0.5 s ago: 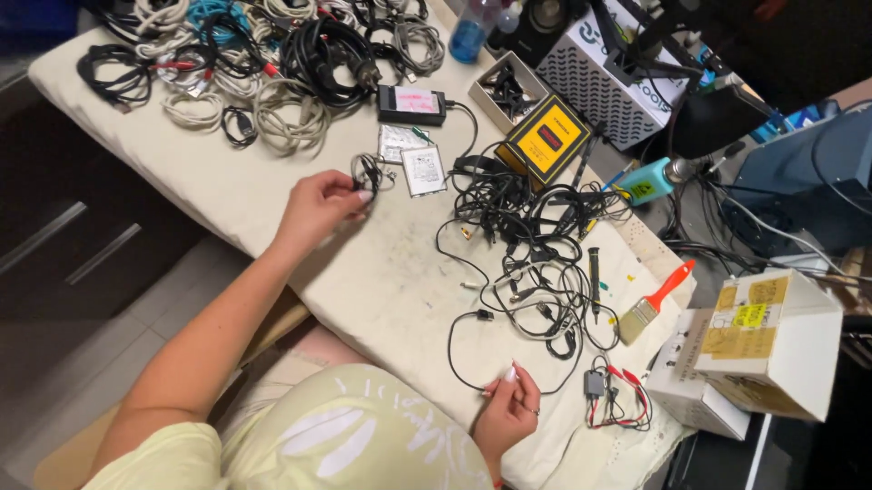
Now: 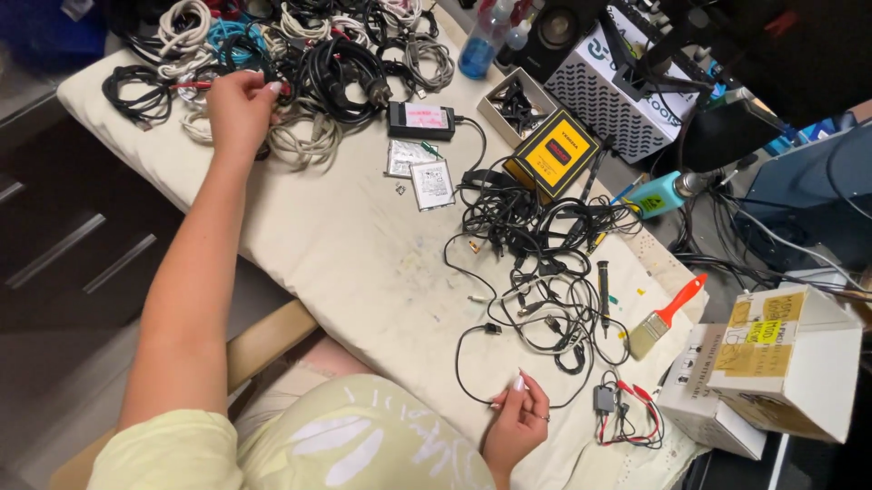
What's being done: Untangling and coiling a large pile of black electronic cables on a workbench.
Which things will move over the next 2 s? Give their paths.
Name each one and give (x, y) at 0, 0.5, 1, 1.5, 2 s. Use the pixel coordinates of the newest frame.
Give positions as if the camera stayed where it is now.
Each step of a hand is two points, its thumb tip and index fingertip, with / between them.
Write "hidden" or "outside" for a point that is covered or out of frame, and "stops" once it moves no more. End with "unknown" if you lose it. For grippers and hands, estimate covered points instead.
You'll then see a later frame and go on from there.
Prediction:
small coiled black cable: (271, 79) (309, 87) stops
thin black USB cable: (496, 404) (511, 410) (522, 411) (535, 341) (535, 350)
left hand: (277, 83)/(269, 79) (450, 307)/(443, 299) (462, 382)/(477, 365) (444, 265)/(441, 284) (419, 216)/(436, 235)
right hand: (520, 383)/(522, 375) (531, 415)/(539, 408) (558, 407)/(556, 401) (634, 432)/(637, 434) (570, 396)/(588, 361)

